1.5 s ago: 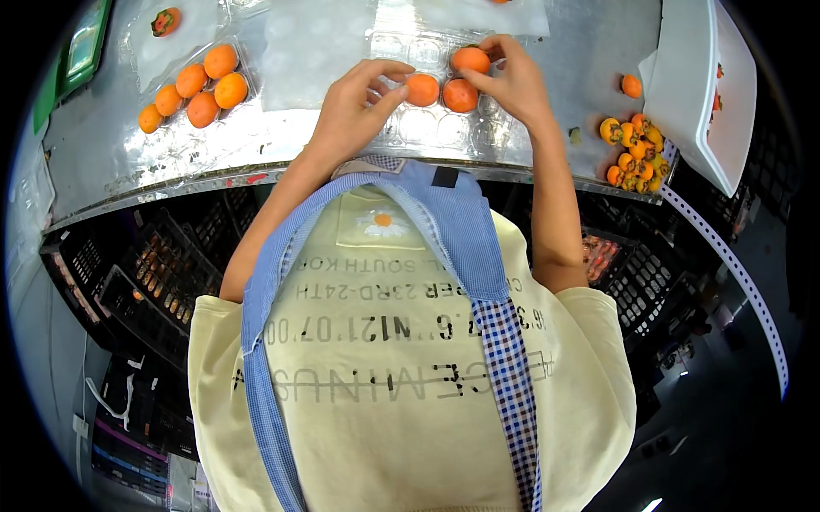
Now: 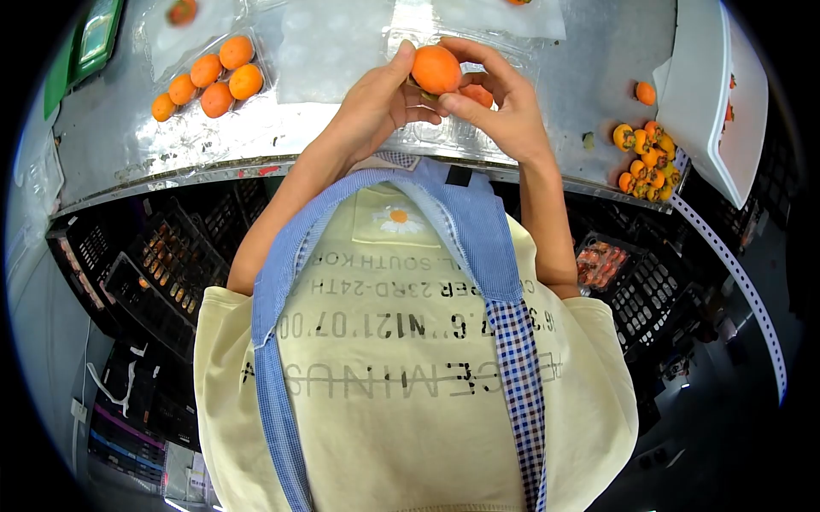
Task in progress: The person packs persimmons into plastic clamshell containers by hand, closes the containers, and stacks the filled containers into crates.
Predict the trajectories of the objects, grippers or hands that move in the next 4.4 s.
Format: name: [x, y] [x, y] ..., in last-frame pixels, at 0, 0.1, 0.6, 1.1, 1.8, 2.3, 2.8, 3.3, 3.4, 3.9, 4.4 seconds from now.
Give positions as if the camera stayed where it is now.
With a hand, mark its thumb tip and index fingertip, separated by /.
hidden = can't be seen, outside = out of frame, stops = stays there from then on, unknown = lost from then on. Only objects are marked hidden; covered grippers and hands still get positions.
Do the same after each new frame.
orange persimmon: [436, 69] [436, 72] [466, 60] [429, 66] [428, 68] [467, 70] [762, 130] hidden hidden hidden hidden
red-orange persimmon: [475, 97] [475, 97] [475, 97] [475, 97] [475, 97] [475, 97] [475, 97] [476, 97] [479, 99] [748, 102] hidden
left hand: [399, 39]/[449, 72] [399, 40]/[449, 77] [405, 50]/[426, 78] [408, 49]/[442, 54] [394, 62]/[442, 44] [443, 63]/[478, 42] [459, 51]/[457, 32] [409, 99]/[408, 86] [416, 100]/[415, 88] [434, 88]/[434, 76] [402, 90]/[399, 77]
right hand: [447, 92]/[447, 50] [443, 92]/[441, 53] [490, 57]/[451, 57] [434, 98]/[453, 41] [444, 92]/[455, 76] [487, 95]/[500, 89] [741, 132]/[753, 136] [482, 111]/[483, 83] [485, 109]/[485, 82] [748, 121]/[724, 77] [443, 100]/[433, 76]

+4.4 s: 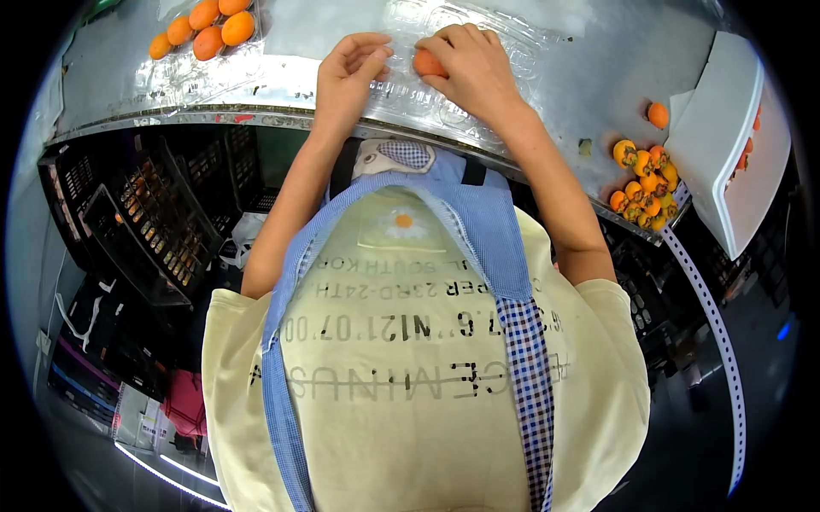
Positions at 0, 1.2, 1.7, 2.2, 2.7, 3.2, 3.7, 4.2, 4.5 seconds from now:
orange persimmon: [430, 61] [438, 66] [442, 64] [446, 66] [456, 60] [492, 61] [463, 64] [457, 67] [734, 128]
left hand: [384, 52]/[386, 40] [437, 85]/[441, 42] [450, 92]/[441, 41] [454, 94]/[436, 44] [449, 86]/[443, 29] [432, 79]/[434, 43] [460, 87]/[446, 44] [461, 97]/[444, 47] [430, 75]/[427, 39]
right hand: [429, 70]/[422, 43] [429, 88]/[448, 46] [460, 60]/[446, 54] [472, 52]/[449, 56] [455, 70]/[453, 44] [525, 43]/[470, 60] [449, 88]/[471, 40] [460, 82]/[464, 44] [742, 161]/[735, 122]

